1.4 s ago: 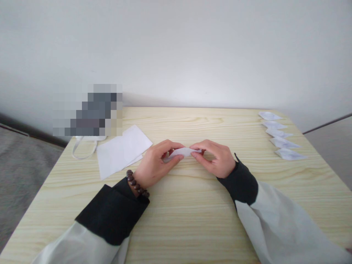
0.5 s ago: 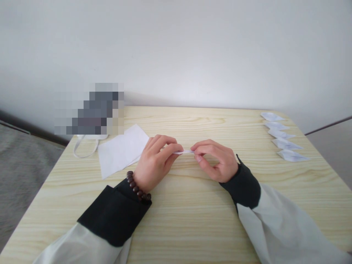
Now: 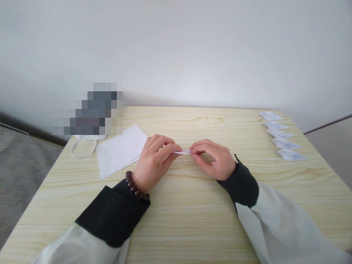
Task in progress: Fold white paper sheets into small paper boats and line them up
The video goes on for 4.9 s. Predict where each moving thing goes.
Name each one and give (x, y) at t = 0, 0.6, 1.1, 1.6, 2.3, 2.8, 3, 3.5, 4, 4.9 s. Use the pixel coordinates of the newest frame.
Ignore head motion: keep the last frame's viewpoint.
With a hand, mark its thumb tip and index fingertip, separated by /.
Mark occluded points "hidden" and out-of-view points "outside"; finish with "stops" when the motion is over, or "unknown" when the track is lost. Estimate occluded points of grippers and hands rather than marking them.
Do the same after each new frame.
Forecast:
white folded paper boat: (184, 153) (187, 153) (183, 152) (180, 156) (187, 153) (188, 154) (186, 148) (184, 146) (179, 155) (172, 172)
left hand: (179, 152)/(181, 152) (185, 158)/(187, 158) (185, 153)/(184, 151) (186, 156)/(188, 158) (185, 157)/(187, 156) (186, 157)/(187, 155) (180, 153)/(186, 146) (174, 149)/(177, 142) (187, 156)/(188, 155) (188, 160)/(188, 166)
right hand: (195, 156)/(192, 156) (193, 154)/(191, 157) (195, 154)/(190, 154) (193, 157)/(189, 156) (190, 155)/(191, 154) (192, 154)/(192, 156) (199, 146)/(197, 148) (199, 146)/(198, 148) (191, 154)/(193, 148) (196, 165)/(190, 166)

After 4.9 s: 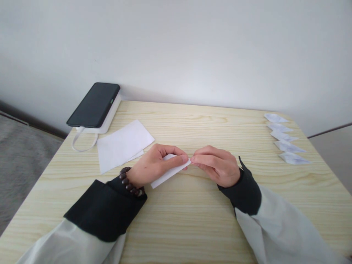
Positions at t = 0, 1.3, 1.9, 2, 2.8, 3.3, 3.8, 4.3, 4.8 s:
white folded paper boat: (172, 169) (175, 161) (176, 162) (176, 162) (190, 148) (191, 151) (191, 152) (194, 156) (193, 155)
left hand: (189, 158)/(188, 164) (189, 160)/(186, 165) (191, 163)/(188, 167) (191, 162)/(189, 166) (186, 153)/(177, 147) (188, 154)/(180, 150) (185, 151)/(185, 150) (183, 152)/(186, 153) (183, 151)/(183, 152)
right hand: (197, 164)/(190, 165) (198, 165)/(196, 174) (195, 165)/(196, 173) (193, 164)/(196, 171) (197, 152)/(197, 150) (194, 156)/(195, 154) (197, 156)/(195, 156) (194, 160)/(188, 157) (195, 157)/(184, 155)

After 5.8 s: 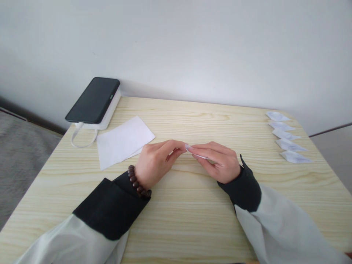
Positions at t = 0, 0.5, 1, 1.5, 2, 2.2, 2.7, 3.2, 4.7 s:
white folded paper boat: (196, 154) (196, 154) (197, 154) (199, 152) (202, 153) (203, 153) (203, 154) (203, 155) (188, 145)
left hand: (183, 150)/(184, 150) (184, 151)/(186, 149) (184, 149)/(186, 152) (182, 149)/(185, 152) (184, 153)/(186, 155) (186, 155)/(189, 157) (189, 152)/(187, 155) (188, 153)/(186, 155) (188, 150)/(187, 136)
right hand: (197, 156)/(188, 153) (197, 156)/(188, 153) (196, 155)/(189, 153) (195, 153)/(192, 152) (194, 153)/(191, 153) (195, 153)/(192, 155) (195, 155)/(192, 156) (194, 155)/(190, 156) (191, 158)/(192, 139)

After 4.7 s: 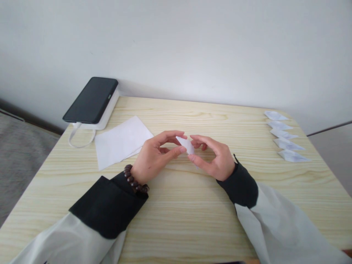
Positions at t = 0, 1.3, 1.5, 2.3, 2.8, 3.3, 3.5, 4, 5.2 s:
white folded paper boat: (186, 144) (184, 148) (181, 150) (185, 152) (185, 150) (185, 149) (186, 149) (187, 152) (189, 155)
left hand: (187, 150)/(185, 136) (187, 151)/(185, 139) (181, 151)/(185, 140) (187, 150)/(189, 138) (185, 148)/(189, 140) (186, 150)/(187, 136) (184, 151)/(188, 137) (183, 144)/(187, 139) (190, 148)/(189, 144)
right hand: (190, 158)/(190, 138) (187, 152)/(192, 157) (187, 151)/(191, 157) (192, 151)/(190, 146) (196, 151)/(189, 148) (198, 149)/(192, 145) (199, 148)/(190, 148) (198, 150)/(189, 144) (196, 149)/(190, 148)

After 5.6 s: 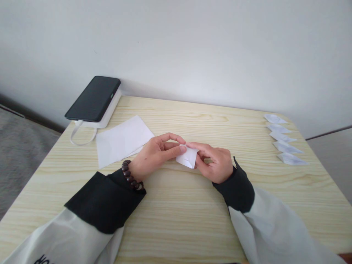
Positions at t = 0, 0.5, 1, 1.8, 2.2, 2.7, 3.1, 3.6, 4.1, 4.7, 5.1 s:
right hand: (195, 154)/(186, 147) (193, 159)/(187, 148) (193, 158)/(186, 151) (196, 154)/(192, 153) (196, 155)/(191, 152) (196, 154)/(190, 151) (193, 151)/(191, 149) (191, 151)/(189, 150) (191, 150)/(192, 149) stops

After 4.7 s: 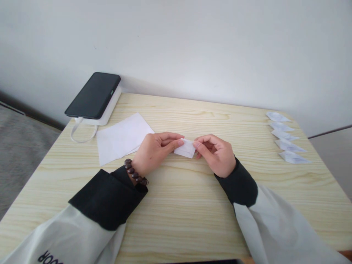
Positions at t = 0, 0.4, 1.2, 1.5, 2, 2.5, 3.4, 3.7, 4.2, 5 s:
white folded paper boat: (185, 148) (185, 148) (188, 146) (190, 143) (190, 141) (190, 139) (191, 141) (190, 143) (186, 147) (182, 146)
left hand: (186, 142)/(184, 139) (185, 141)/(184, 141) (190, 147)/(187, 143) (189, 149)/(187, 144) (186, 147)/(186, 143) (188, 144)/(189, 142) (189, 146)/(189, 147) (188, 146)/(189, 148) (188, 142)/(187, 143) (185, 150)/(182, 143)
right hand: (193, 144)/(195, 147) (192, 146)/(195, 146) (196, 143)/(199, 143) (199, 140)/(203, 141) (200, 139)/(204, 140) (201, 138)/(205, 139) (201, 139)/(205, 141) (200, 140)/(204, 142) (193, 146)/(198, 144) (191, 149)/(192, 148)

